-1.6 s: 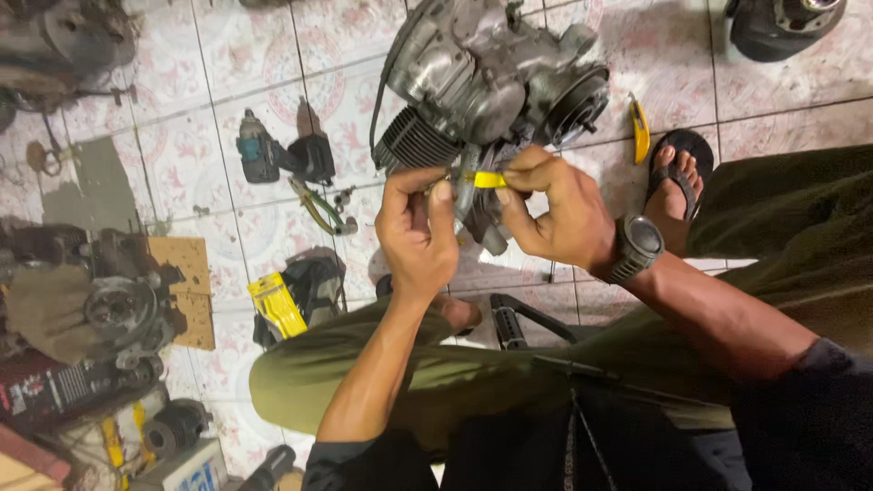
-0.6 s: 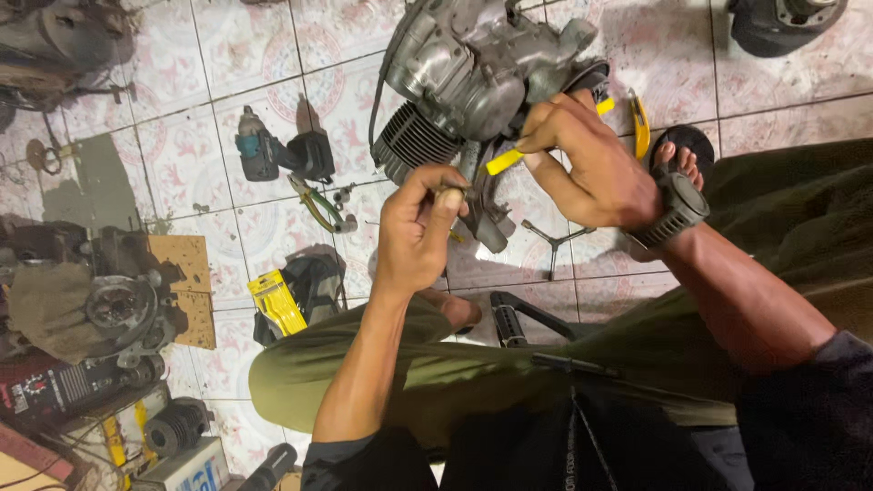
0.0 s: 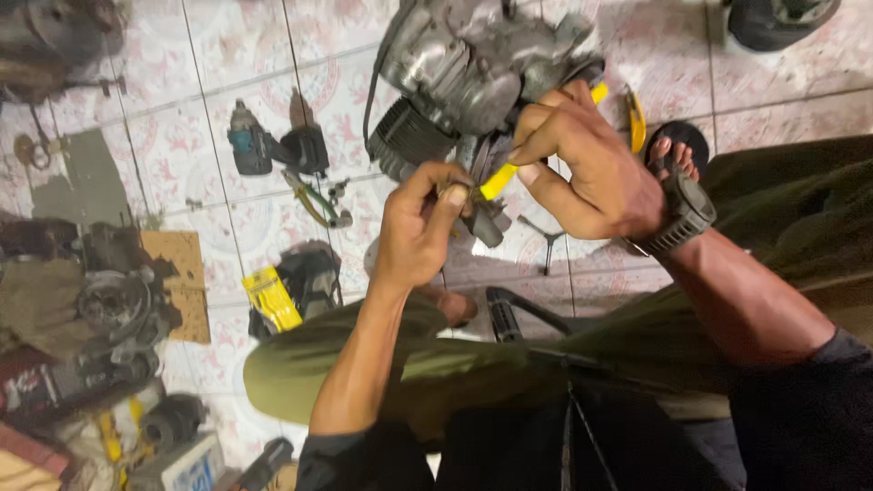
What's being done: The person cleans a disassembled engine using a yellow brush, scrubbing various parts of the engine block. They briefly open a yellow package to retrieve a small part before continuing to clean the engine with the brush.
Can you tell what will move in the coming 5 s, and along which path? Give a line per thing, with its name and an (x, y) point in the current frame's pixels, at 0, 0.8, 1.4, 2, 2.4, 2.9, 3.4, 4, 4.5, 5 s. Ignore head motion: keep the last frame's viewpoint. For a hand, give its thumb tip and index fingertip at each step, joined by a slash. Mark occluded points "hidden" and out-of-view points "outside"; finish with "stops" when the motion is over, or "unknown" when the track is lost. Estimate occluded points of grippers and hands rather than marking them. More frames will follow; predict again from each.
yellow wire brush with brass bristles: (542, 142) (539, 145) (561, 120) (541, 142) (547, 126) (540, 130) (533, 128) (540, 133) (535, 130) (517, 158)
small metal bolt: (465, 188) (458, 181) (459, 178) (458, 177) (460, 180) (453, 176) (447, 176) (447, 176) (441, 171) (438, 166)
left hand: (458, 189)/(467, 186) (458, 185)/(466, 183) (456, 184)/(467, 182) (453, 184)/(467, 191) (451, 185)/(463, 187) (444, 178)/(453, 195) (438, 179)/(444, 203) (437, 180)/(442, 206) (430, 174)/(436, 198) (424, 172)/(436, 183)
right hand: (527, 163)/(525, 161) (517, 172)/(511, 174) (543, 143)/(538, 146) (525, 168)/(523, 166) (528, 152)/(525, 150) (520, 149)/(518, 148) (517, 148)/(513, 149) (521, 153)/(516, 149) (516, 148)/(513, 145) (510, 144)/(509, 143)

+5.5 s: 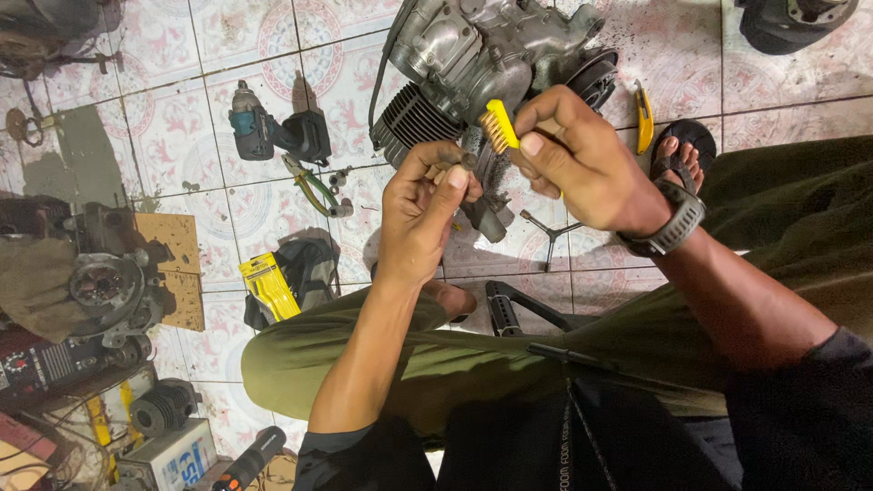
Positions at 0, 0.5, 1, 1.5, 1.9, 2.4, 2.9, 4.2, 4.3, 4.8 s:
yellow wire brush with brass bristles: (528, 153) (527, 165) (529, 166) (522, 175) (527, 167) (508, 180) (502, 179) (494, 178) (507, 176) (493, 207)
small metal bolt: (458, 161) (452, 163) (456, 160) (456, 158) (458, 154) (452, 159) (451, 162) (447, 162) (445, 162) (432, 165)
left hand: (461, 175)/(463, 160) (458, 175)/(462, 161) (451, 163)/(450, 154) (449, 167)/(446, 157) (451, 161)/(451, 150) (446, 168)/(444, 156) (445, 174)/(447, 162) (440, 174)/(444, 164) (439, 174)/(443, 164) (424, 170)/(428, 164)
right hand: (527, 142)/(524, 135) (521, 170)/(518, 161) (515, 168)/(523, 159) (507, 177)/(519, 172) (512, 166)/(523, 165) (499, 181)/(506, 182) (493, 181)/(498, 179) (486, 176)/(489, 175) (499, 175)/(503, 173) (482, 209)/(489, 210)

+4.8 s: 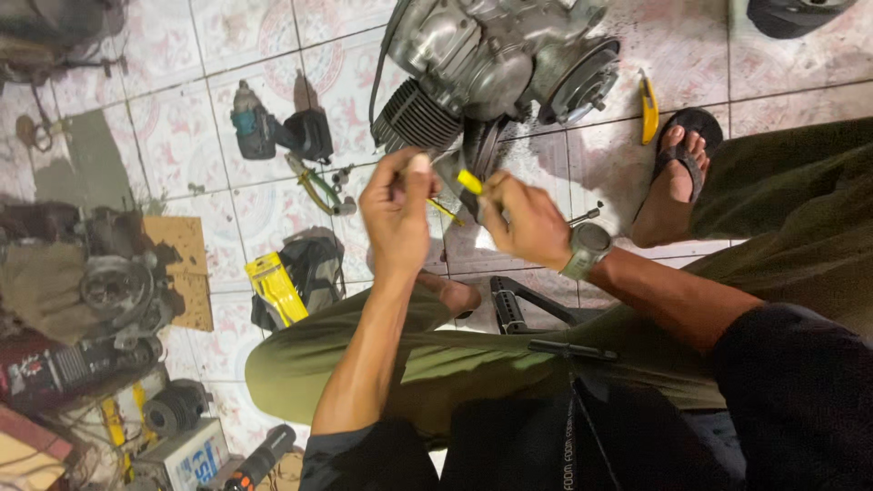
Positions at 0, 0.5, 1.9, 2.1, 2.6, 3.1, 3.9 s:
yellow wire brush with brass bristles: (494, 199) (482, 211) (482, 187) (485, 182) (486, 176) (479, 184) (471, 186)
small metal bolt: (431, 158) (419, 180) (436, 173) (430, 175) (431, 173) (425, 172) (424, 176)
left hand: (423, 163)/(427, 157) (414, 183)/(417, 187) (431, 181)/(439, 181) (424, 182)/(431, 181) (426, 180)/(438, 178) (419, 180)/(429, 180) (422, 179)/(433, 182)
right hand: (483, 202)/(490, 202) (475, 210)/(483, 209) (472, 191)/(476, 192) (473, 186)/(478, 186) (477, 176)/(479, 184) (468, 184)/(474, 194) (460, 188)/(471, 201)

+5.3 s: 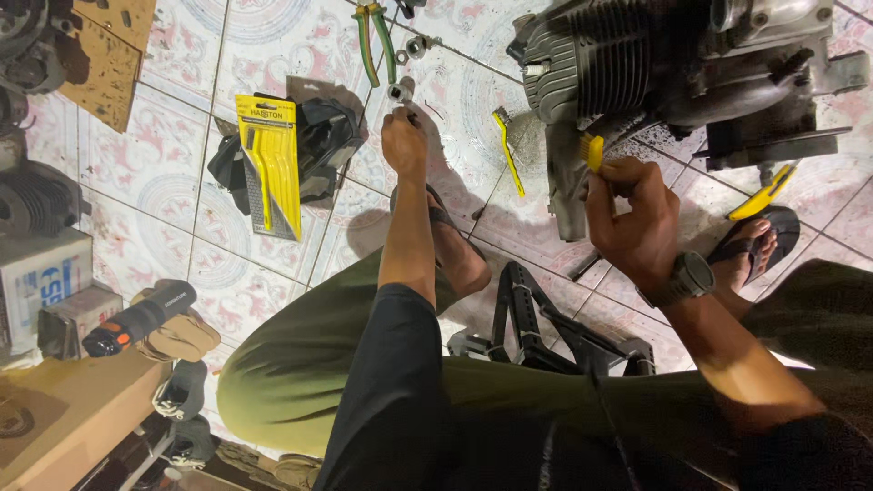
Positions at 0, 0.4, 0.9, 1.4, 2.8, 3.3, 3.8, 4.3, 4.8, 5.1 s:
yellow wire brush with brass bristles: (600, 175) (650, 164) (745, 192) (670, 218) (696, 259) stops
Y-shaped socket wrench: (597, 254) (597, 254) (597, 254) (597, 254) (716, 189) (794, 147) (804, 147) (802, 147) (795, 143) (794, 139)
left hand: (413, 124)/(409, 119) (399, 143)/(395, 138) (497, 146)/(494, 153) (581, 147)/(566, 166) (764, 168)/(730, 150) (817, 171)/(769, 189) (830, 147)/(776, 187) (796, 139)/(752, 173) (790, 139)/(755, 166) (794, 143)/(760, 179)
right hand: (597, 173)/(612, 174) (645, 168)/(657, 169) (743, 190)/(752, 191) (656, 218)/(666, 203) (709, 190)/(725, 181) (799, 139)/(805, 143) (796, 132)/(802, 151) (778, 134)/(788, 151) (776, 134)/(785, 152) (776, 132)/(792, 141)

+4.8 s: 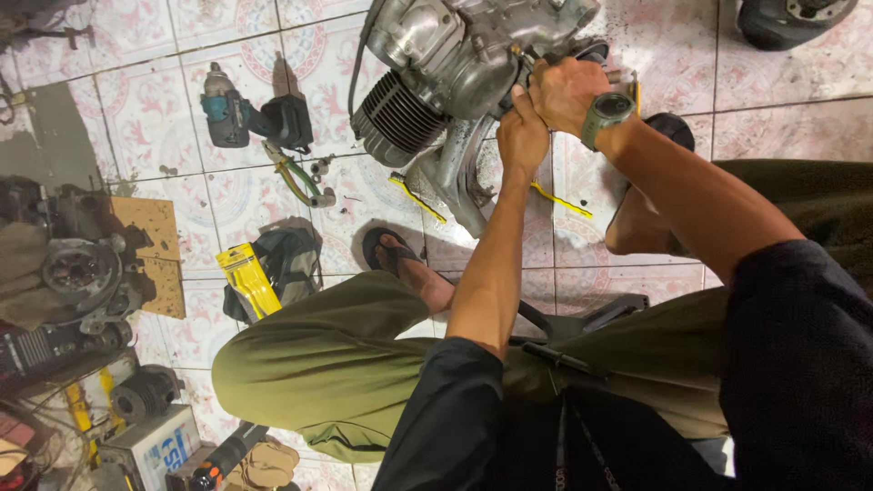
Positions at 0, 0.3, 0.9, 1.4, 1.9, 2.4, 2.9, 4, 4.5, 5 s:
left hand: (517, 87)/(542, 112) (519, 88)/(549, 118) (517, 93)/(546, 118) (529, 94)/(553, 118) (542, 64)/(540, 81) (532, 57)/(539, 67) (529, 58)/(540, 65) (541, 50)/(546, 69) (544, 56)/(547, 72) (551, 59)/(549, 70)
right hand: (517, 88)/(547, 92) (523, 86)/(548, 82) (530, 90)/(554, 83) (534, 91)/(541, 54) (546, 113)/(559, 114) (533, 103)/(551, 84) (544, 102)/(558, 83) (544, 86)/(556, 103) (578, 96)/(583, 118) (576, 102)/(572, 95)

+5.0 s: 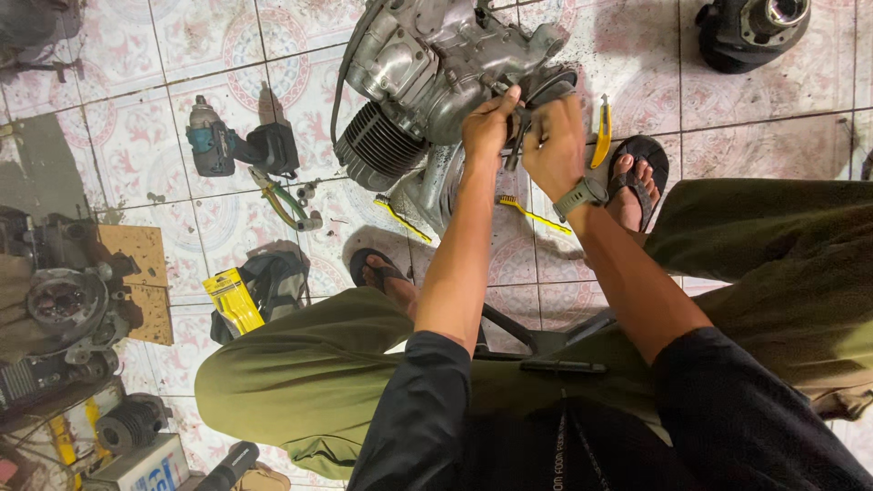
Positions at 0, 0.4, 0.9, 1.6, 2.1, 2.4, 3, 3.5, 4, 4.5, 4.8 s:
right hand: (545, 131)/(539, 125) (553, 107)/(527, 142) (536, 124)/(543, 119) (533, 106)/(529, 123) (558, 124)/(556, 114) (549, 108)/(533, 132) (540, 127)/(538, 111) (529, 106)/(531, 122) (569, 114)/(569, 114) (532, 119)/(537, 121) (551, 130)/(543, 120)

